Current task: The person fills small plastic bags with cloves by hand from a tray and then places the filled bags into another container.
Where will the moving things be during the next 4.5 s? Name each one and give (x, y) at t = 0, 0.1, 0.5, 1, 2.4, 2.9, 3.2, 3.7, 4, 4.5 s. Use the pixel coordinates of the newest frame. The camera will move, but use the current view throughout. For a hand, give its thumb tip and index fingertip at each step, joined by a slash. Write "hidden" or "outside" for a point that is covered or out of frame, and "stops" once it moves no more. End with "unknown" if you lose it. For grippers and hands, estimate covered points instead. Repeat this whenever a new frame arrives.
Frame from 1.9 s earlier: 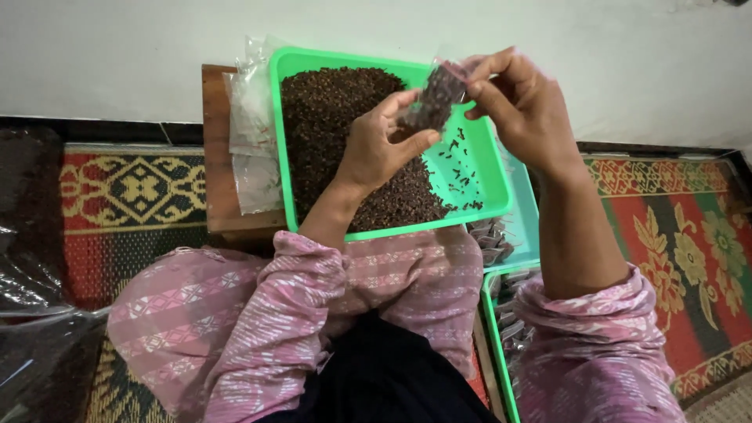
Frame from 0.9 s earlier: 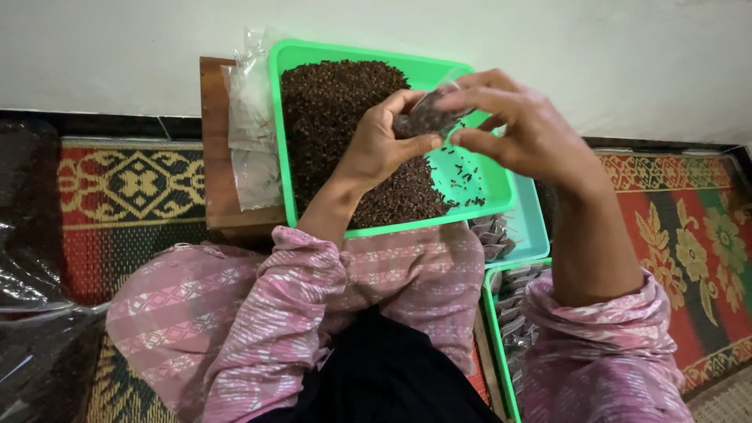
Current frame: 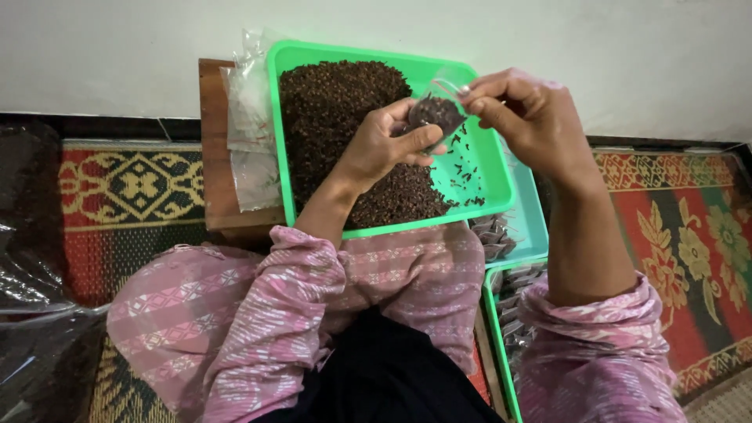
small clear zip bag of cloves: (436, 112) (433, 111) (434, 122) (577, 124) (481, 174) (480, 171) hidden hidden hidden hidden
small clear zip bag with red seal line: (255, 182) (255, 182) (255, 182) (255, 182) (255, 182) (255, 182) (255, 182) (255, 182) (255, 182) (235, 152)
left hand: (437, 137)/(443, 112) (435, 134)/(441, 114) (439, 146)/(441, 122) (433, 146)/(435, 120) (412, 187)/(420, 172) (409, 187)/(419, 170) (404, 177)/(413, 164) (330, 162)/(341, 150) (239, 182)/(223, 161) (236, 183)/(231, 185)
right hand: (471, 110)/(466, 105) (470, 110)/(467, 107) (461, 125)/(465, 119) (600, 129)/(609, 121) (499, 169)/(498, 168) (498, 171)/(498, 163) (522, 130)/(520, 124) (445, 139)/(434, 136) (439, 140)/(430, 134) (436, 143)/(429, 135)

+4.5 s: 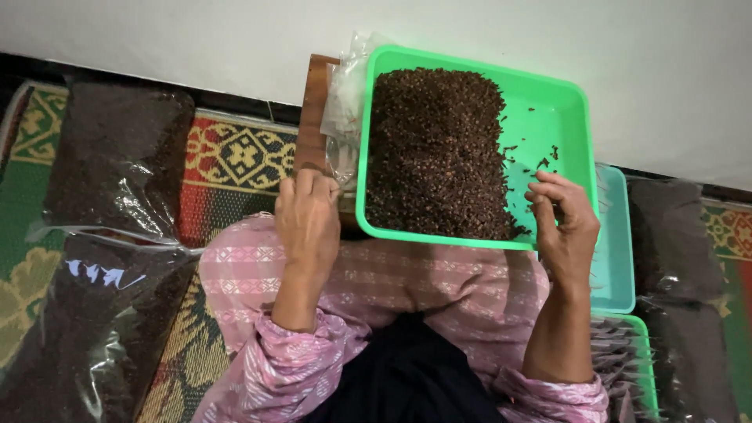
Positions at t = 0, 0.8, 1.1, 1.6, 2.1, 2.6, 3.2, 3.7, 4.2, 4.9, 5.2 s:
small clear zip bag with red seal line: (341, 167) (407, 177) (476, 196) (487, 202) (488, 202) (506, 173) (502, 184) (507, 181) (501, 171) (517, 173) (515, 170)
left hand: (335, 192)/(331, 194) (379, 203)/(380, 200) (449, 212)/(444, 215) (454, 210)/(455, 209) (492, 202)/(488, 197) (476, 203)/(473, 198) (465, 176)/(468, 166) (506, 229)/(505, 145) (492, 178)/(500, 145) (486, 168)/(479, 180) (537, 205)/(509, 126)
right hand: (540, 194)/(534, 185) (541, 195)/(538, 185) (516, 207)/(524, 175) (502, 209)/(494, 217) (512, 198)/(520, 196) (527, 195)/(530, 186) (524, 200)/(520, 203) (520, 197)/(523, 198) (493, 186)/(507, 190) (543, 172)/(541, 184) (508, 177)/(519, 185)

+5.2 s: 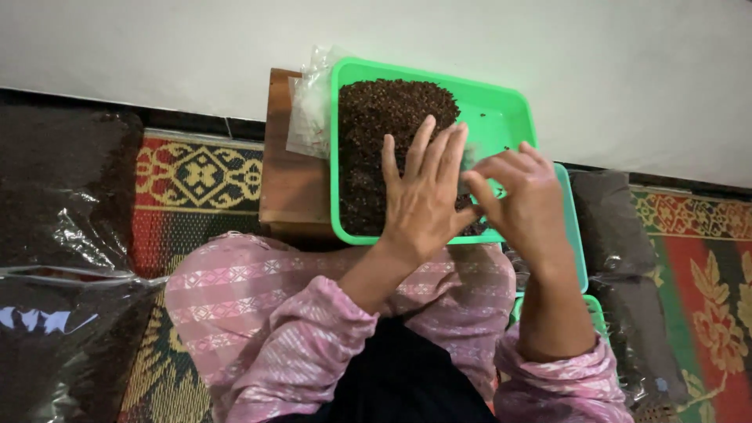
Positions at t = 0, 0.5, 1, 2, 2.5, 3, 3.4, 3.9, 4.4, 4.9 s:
small clear zip bag with red seal line: (469, 168) (461, 171) (462, 179) (422, 142) (446, 141) (456, 144) stops
left hand: (490, 199)/(460, 127) (459, 186)/(463, 141) (463, 199)/(460, 164) (444, 151)/(416, 133) (465, 151)/(445, 102) (470, 155)/(456, 116) (468, 160)/(455, 121) stops
right hand: (463, 175)/(473, 181) (449, 189)/(460, 163) (462, 195)/(468, 176) (461, 178)/(463, 157) (438, 188)/(448, 164) (500, 140)/(503, 125) (481, 130)/(481, 126) (515, 154)/(510, 143) (507, 216)/(508, 206) (483, 197)/(468, 177)

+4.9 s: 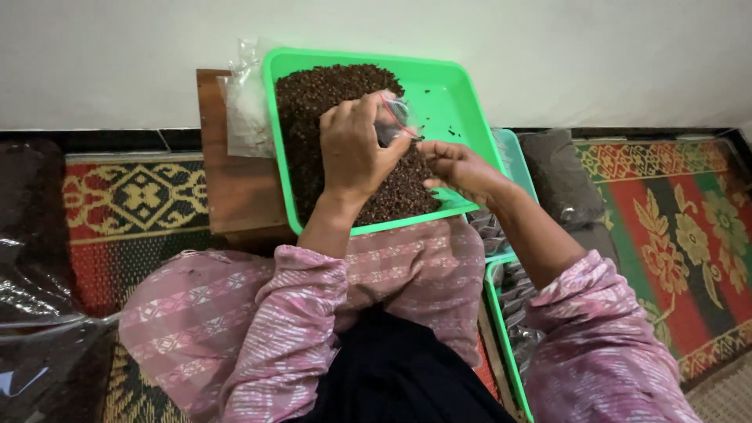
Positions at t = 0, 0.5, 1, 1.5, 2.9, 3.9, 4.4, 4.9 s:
left hand: (410, 131)/(389, 96) (404, 130)/(385, 102) (405, 131)/(386, 98) (413, 128)/(387, 113) (406, 119)/(393, 106) (416, 126)/(389, 97) stops
right hand: (433, 167)/(416, 151) (457, 117)/(437, 92) (447, 103)/(412, 90) (439, 94)/(426, 91) (429, 113)/(425, 89) (441, 188)/(431, 157) (418, 165)/(407, 138) (439, 118)/(433, 100)

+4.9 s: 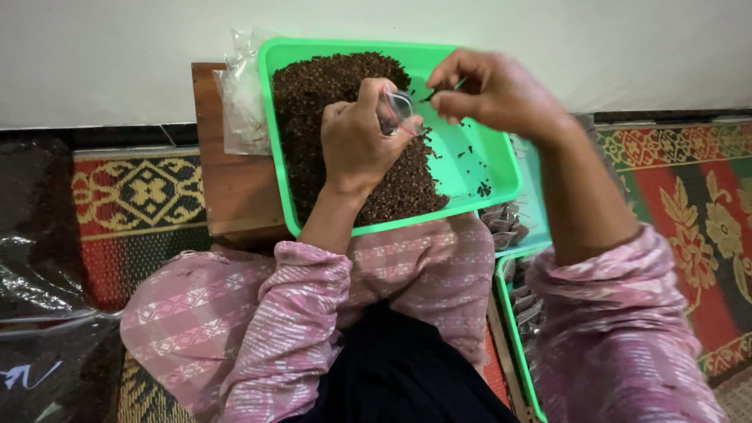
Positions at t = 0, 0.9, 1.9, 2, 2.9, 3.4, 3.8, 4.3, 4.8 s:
right hand: (439, 109)/(432, 89) (463, 157)/(453, 129) (431, 100)/(423, 79) (431, 92)/(424, 69) (465, 170)/(453, 138) (418, 151)/(412, 122) (416, 117)/(415, 104) (420, 102)/(413, 88) (448, 137)/(442, 108)

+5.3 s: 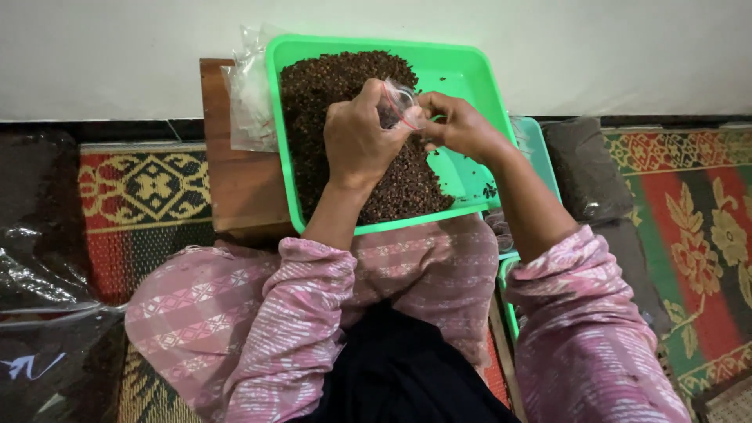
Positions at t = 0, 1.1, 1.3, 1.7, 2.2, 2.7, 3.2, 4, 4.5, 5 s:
right hand: (415, 131)/(408, 114) (434, 88)/(413, 63) (448, 76)/(441, 63) (418, 76)/(416, 63) (424, 132)/(425, 118) (432, 101)/(422, 79) (450, 86)/(434, 67) (425, 145)/(417, 119) (438, 93)/(427, 70) (418, 135)/(421, 113)

